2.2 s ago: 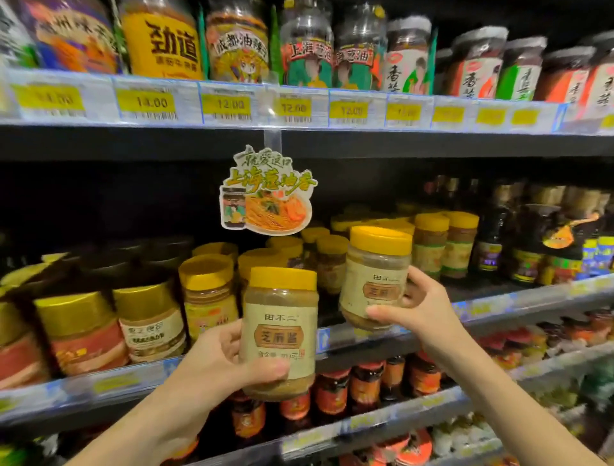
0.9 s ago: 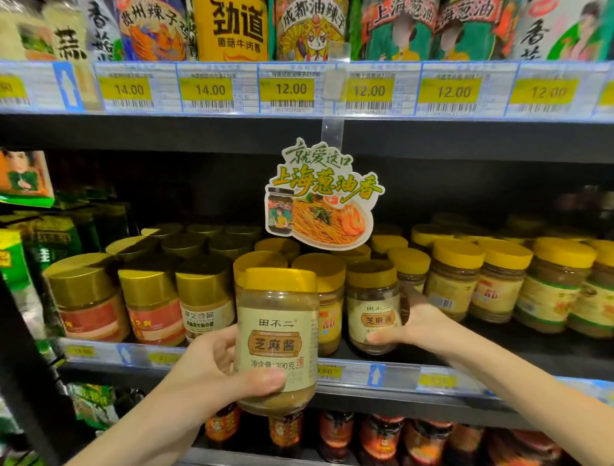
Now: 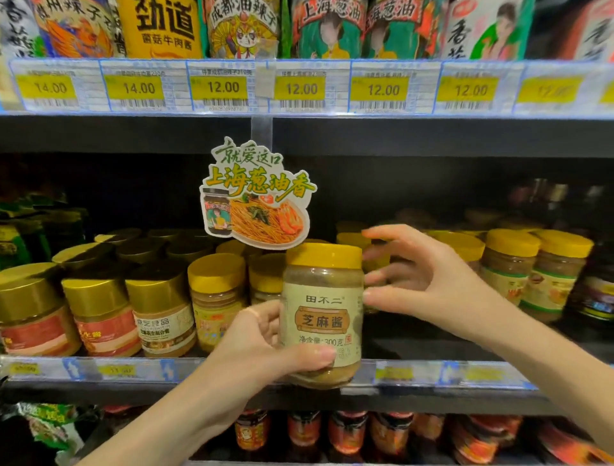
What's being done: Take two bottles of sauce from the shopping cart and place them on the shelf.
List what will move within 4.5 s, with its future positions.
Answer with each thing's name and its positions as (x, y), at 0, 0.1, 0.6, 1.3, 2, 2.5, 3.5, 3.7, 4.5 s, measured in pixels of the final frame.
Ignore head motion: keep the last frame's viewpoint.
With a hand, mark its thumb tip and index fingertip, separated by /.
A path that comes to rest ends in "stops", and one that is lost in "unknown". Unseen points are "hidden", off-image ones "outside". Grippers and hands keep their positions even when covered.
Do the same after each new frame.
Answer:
sesame paste jar with yellow lid and pale label: (322, 314) (345, 313) (391, 307) (405, 284) (393, 310) (396, 310) (362, 379) hidden hidden
left hand: (339, 371)/(329, 310) (356, 372)/(344, 311) (405, 356)/(392, 291) (314, 424)/(321, 339) (316, 421)/(318, 337) (317, 417)/(314, 341) outside unknown
right hand: (360, 304)/(353, 233) (360, 321)/(346, 243) (395, 324)/(379, 236) (418, 303)/(409, 226) (399, 329)/(391, 262) (395, 331)/(390, 263) outside outside unknown

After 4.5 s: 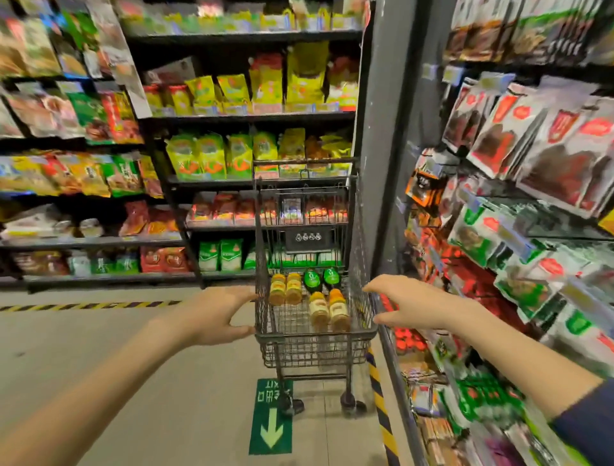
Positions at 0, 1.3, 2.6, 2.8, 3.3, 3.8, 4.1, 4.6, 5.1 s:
sesame paste jar with yellow lid and pale label: (339, 313) (339, 313) (338, 313) (336, 312) (321, 286) (335, 223) (349, 208) (424, 234) hidden
sesame paste jar with yellow lid and pale label: (319, 310) (319, 310) (301, 280) (297, 278) (293, 259) (298, 217) (314, 199) (397, 209) outside
left hand: (261, 324)/(267, 286) (308, 306)/(299, 306) (307, 279)/(302, 275) (302, 271)/(297, 276) (301, 248)/(291, 261) (298, 222)/(298, 210) (304, 208)/(312, 189) (360, 223)/(392, 187) outside
right hand: (369, 315)/(357, 282) (332, 288)/(338, 288) (330, 319)/(336, 315) (330, 317)/(333, 313) (318, 289)/(322, 285) (329, 233)/(339, 223) (332, 222)/(353, 202) (376, 242)/(444, 221) unknown

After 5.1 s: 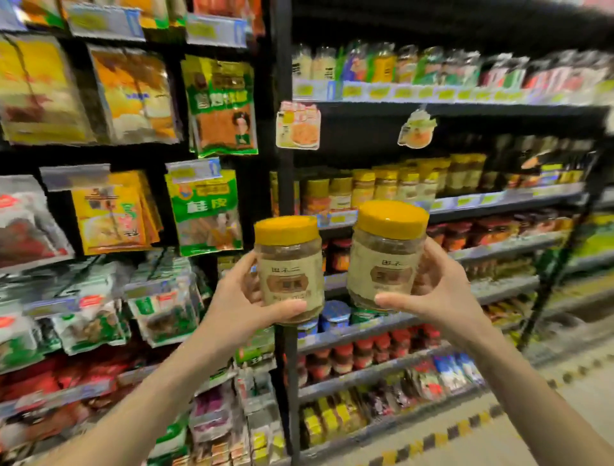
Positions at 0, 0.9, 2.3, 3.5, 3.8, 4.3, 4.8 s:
sesame paste jar with yellow lid and pale label: (386, 257) (569, 199) (466, 170) (441, 184) (439, 185) (447, 181) (447, 181)
sesame paste jar with yellow lid and pale label: (289, 270) (489, 200) (464, 174) (452, 166) (452, 166) (462, 164) (481, 162)
left hand: (298, 311)/(281, 251) (502, 222)/(482, 191) (482, 189)/(444, 175) (461, 180)/(435, 165) (456, 182)/(438, 164) (469, 179)/(445, 164) (483, 181)/(462, 160)
right hand: (369, 303)/(380, 236) (554, 224)/(573, 186) (467, 187)/(460, 166) (443, 196)/(435, 175) (441, 200)/(432, 177) (476, 156)/(461, 144) (480, 160)/(458, 150)

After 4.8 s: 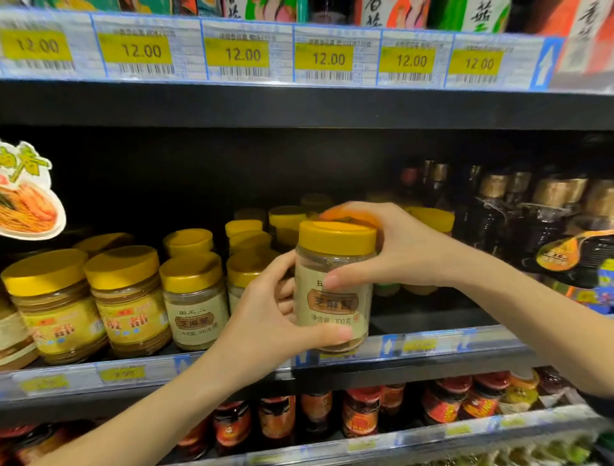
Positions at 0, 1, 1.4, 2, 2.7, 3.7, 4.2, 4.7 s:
sesame paste jar with yellow lid and pale label: (334, 285) (378, 268) (369, 283) (365, 287) (392, 321) hidden hidden hidden
left hand: (349, 340)/(325, 251) (275, 393)/(290, 329) (272, 399)/(282, 330) (268, 407)/(282, 333) outside unknown
right hand: (322, 283)/(309, 225) (379, 281)/(357, 222) (375, 294)/(350, 240) (367, 298)/(346, 236) outside/(275, 411) unknown

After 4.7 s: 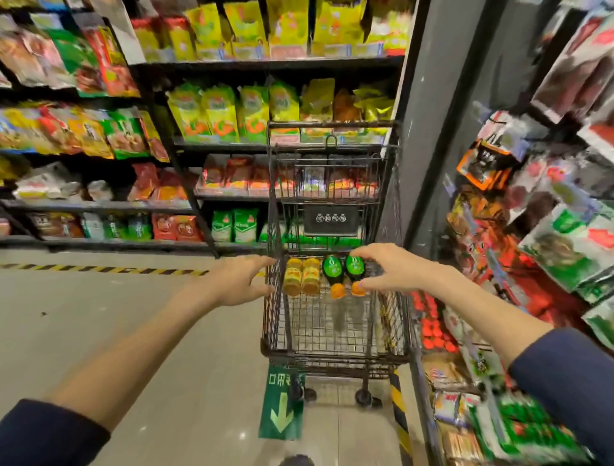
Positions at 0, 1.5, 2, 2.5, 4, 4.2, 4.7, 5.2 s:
tall hotpot sauce jar with yellow-green label: (293, 277) (293, 277) (293, 275) (294, 276) (335, 166) (381, 156) hidden hidden
tall hotpot sauce jar with yellow-green label: (311, 276) (311, 276) (311, 274) (313, 276) (376, 190) (434, 194) hidden hidden
left hand: (277, 285)/(278, 254) (301, 279)/(287, 275) (303, 281)/(288, 281) (305, 279)/(295, 285) (326, 187)/(334, 163) (365, 186)/(377, 153) unknown
right hand: (354, 283)/(348, 249) (317, 277)/(319, 271) (301, 278)/(308, 280) (306, 278)/(313, 278) (348, 204)/(374, 184) (382, 206)/(434, 182) unknown

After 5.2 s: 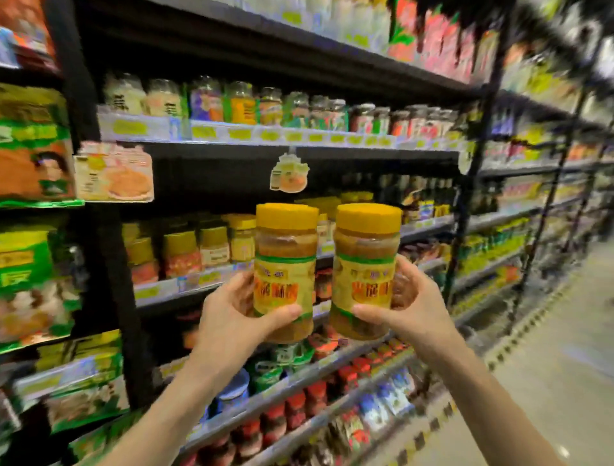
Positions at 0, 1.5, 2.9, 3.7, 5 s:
tall hotpot sauce jar with yellow-green label: (285, 273) (402, 198) (382, 214) (403, 201) (403, 201)
tall hotpot sauce jar with yellow-green label: (365, 272) (450, 196) (426, 200) (416, 200) (381, 206)
left hand: (298, 318)/(279, 273) (416, 211)/(390, 199) (393, 222)/(379, 218) (401, 195)/(387, 188) (382, 201)/(371, 191)
right hand: (348, 315)/(360, 256) (443, 216)/(447, 195) (423, 217)/(419, 200) (413, 216)/(407, 201) (400, 232)/(389, 228)

